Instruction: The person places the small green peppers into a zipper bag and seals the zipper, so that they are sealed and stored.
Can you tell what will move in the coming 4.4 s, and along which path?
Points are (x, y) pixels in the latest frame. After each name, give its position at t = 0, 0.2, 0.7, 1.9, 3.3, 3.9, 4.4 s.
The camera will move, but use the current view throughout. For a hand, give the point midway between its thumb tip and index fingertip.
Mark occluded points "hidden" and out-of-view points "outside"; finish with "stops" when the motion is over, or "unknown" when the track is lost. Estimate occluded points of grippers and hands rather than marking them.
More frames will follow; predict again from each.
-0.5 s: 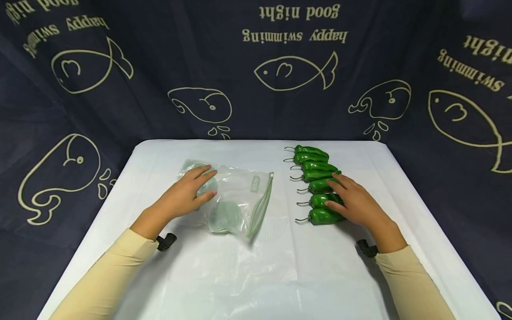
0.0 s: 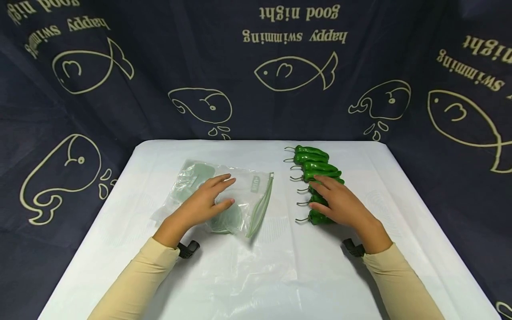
left hand: (234, 191) (239, 192) (253, 194) (263, 210) (257, 214) (254, 210) (253, 207)
right hand: (311, 195) (303, 196) (290, 200) (271, 205) (268, 207) (265, 207) unknown

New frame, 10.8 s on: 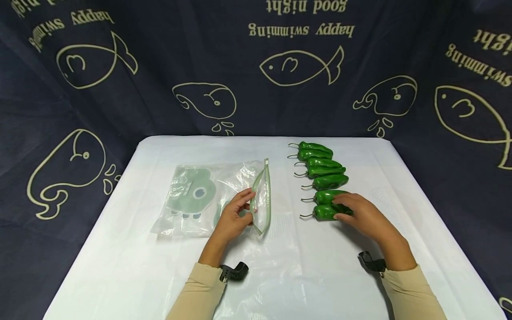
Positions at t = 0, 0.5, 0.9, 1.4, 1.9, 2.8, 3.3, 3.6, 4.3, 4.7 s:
small green pepper: (332, 212) (332, 213) (331, 213) (329, 212) (318, 210) (292, 211) (282, 215) (276, 219) (266, 225) (263, 227)
right hand: (336, 211) (335, 217) (334, 216) (333, 215) (322, 214) (297, 216) (287, 219) (281, 222) (272, 226) (270, 226)

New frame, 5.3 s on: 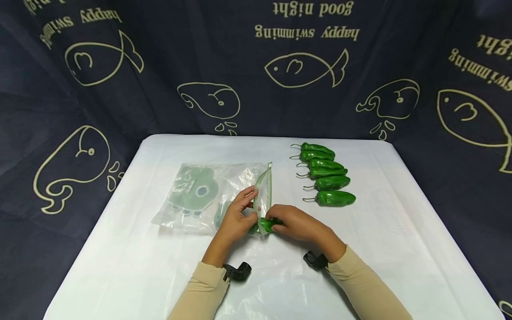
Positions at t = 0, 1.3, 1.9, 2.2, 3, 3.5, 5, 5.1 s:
small green pepper: (262, 226) (252, 227) stops
right hand: (269, 226) (265, 228) (266, 227) (266, 228) (286, 214) (317, 205) (336, 202) (336, 202)

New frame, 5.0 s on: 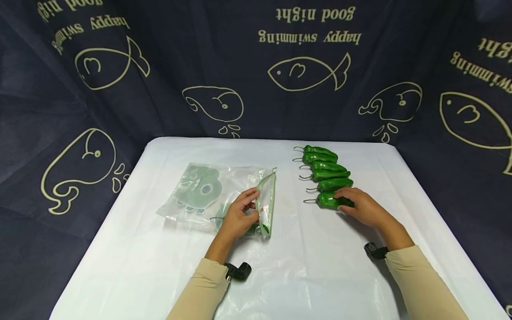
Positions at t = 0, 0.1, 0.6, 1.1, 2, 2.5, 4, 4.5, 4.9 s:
small green pepper: (335, 202) (335, 202) (332, 203) (330, 203) (325, 201) (314, 201) (283, 212) (278, 215) (275, 216)
right hand: (339, 204) (339, 204) (336, 205) (335, 206) (329, 205) (320, 206) (287, 215) (280, 217) (278, 219)

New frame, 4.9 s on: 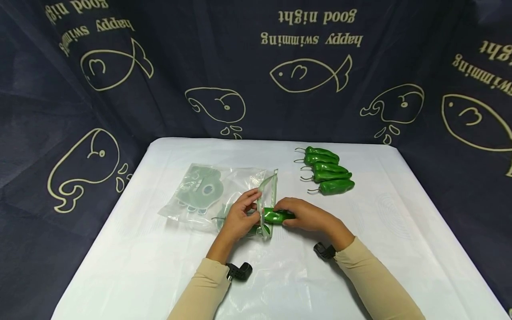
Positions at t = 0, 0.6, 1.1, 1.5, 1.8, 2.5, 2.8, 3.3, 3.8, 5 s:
small green pepper: (276, 216) (275, 217) (274, 216) (268, 216) (264, 215) (261, 215) (260, 214) (257, 214) (251, 212) (249, 211)
right hand: (279, 219) (280, 219) (278, 218) (275, 217) (272, 217) (271, 217) (271, 216) (271, 218) (269, 218) (280, 202)

